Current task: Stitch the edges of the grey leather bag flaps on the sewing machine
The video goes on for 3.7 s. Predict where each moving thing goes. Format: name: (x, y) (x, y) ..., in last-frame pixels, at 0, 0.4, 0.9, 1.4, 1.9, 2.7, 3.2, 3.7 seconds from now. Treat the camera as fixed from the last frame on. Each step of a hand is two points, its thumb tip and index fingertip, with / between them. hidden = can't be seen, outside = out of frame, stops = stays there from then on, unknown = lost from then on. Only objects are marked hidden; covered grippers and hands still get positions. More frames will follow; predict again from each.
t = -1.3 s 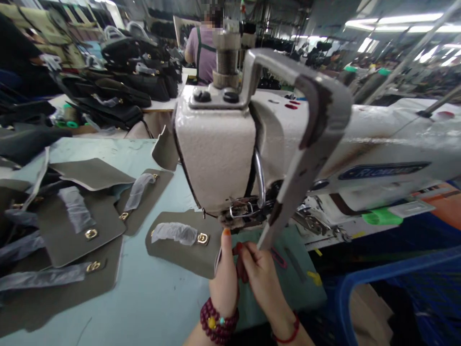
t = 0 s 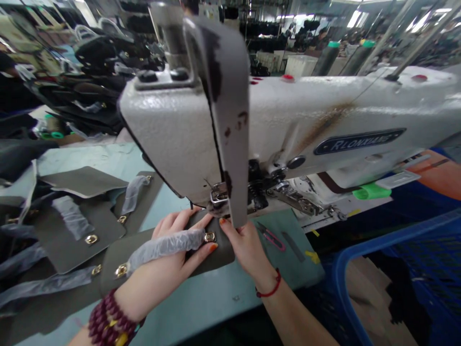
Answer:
grey leather flap with wrapped handle: (169, 252) (165, 254) (170, 248) (171, 244) (173, 242) (163, 243) (165, 230) (183, 221)
right hand: (221, 219)/(221, 239) (222, 219)/(220, 235) (222, 217)/(223, 234) (223, 237)/(221, 245) (223, 249)/(218, 254) (227, 233)/(216, 256) (224, 218)/(216, 242) (220, 212)/(216, 238)

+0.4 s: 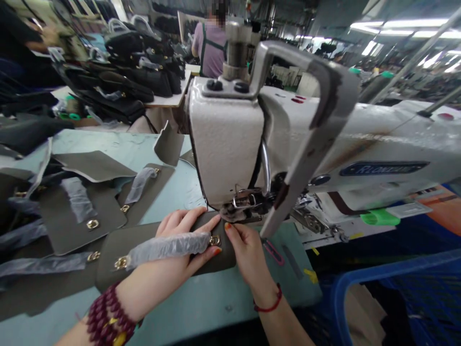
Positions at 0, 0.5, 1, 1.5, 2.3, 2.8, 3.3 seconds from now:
grey leather flap with wrapped handle: (167, 252) (172, 246) (173, 242) (175, 240) (166, 240) (170, 226) (189, 220)
right hand: (227, 224)/(222, 240) (227, 222)/(225, 239) (226, 242)/(222, 250) (225, 255)/(218, 260) (230, 239)/(216, 261) (230, 224)/(217, 247) (227, 217)/(218, 243)

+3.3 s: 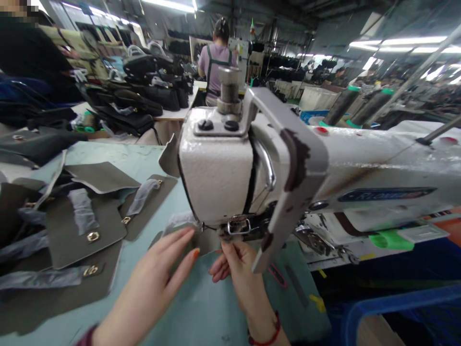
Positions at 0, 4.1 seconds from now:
grey leather flap with wrapped handle: (186, 236) (216, 312)
left hand: (198, 256)/(198, 252) (225, 234)/(229, 232)
right hand: (225, 234)/(215, 261) (224, 246)/(233, 268)

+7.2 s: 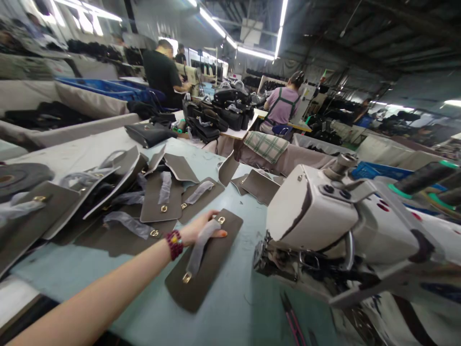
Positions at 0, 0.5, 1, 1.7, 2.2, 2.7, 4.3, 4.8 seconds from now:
grey leather flap with wrapped handle: (204, 258) (228, 247) stops
grey leather flap with wrapped handle: (200, 195) (203, 191) (185, 249) (208, 291) (242, 222) (243, 244) (242, 237) (237, 217)
left hand: (228, 230)/(225, 214) (205, 187)/(202, 188) (169, 237)/(174, 239) outside/(222, 309) (254, 249)/(247, 239) (263, 242)/(257, 231) (260, 253)/(253, 253) (259, 252)/(252, 259)

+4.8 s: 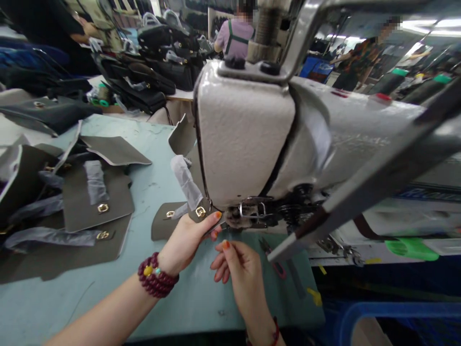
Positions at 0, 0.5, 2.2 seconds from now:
grey leather flap with wrapped handle: (196, 187) hidden (190, 237)
right hand: (226, 240)/(215, 251) (236, 243)/(227, 258) (269, 270)/(262, 271)

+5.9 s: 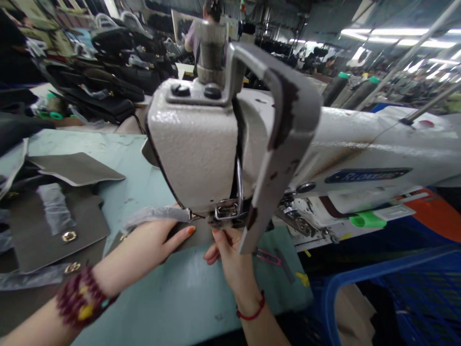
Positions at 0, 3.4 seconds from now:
grey leather flap with wrapped handle: (162, 231) (169, 284)
right hand: (214, 224)/(210, 248) (204, 232)/(210, 256)

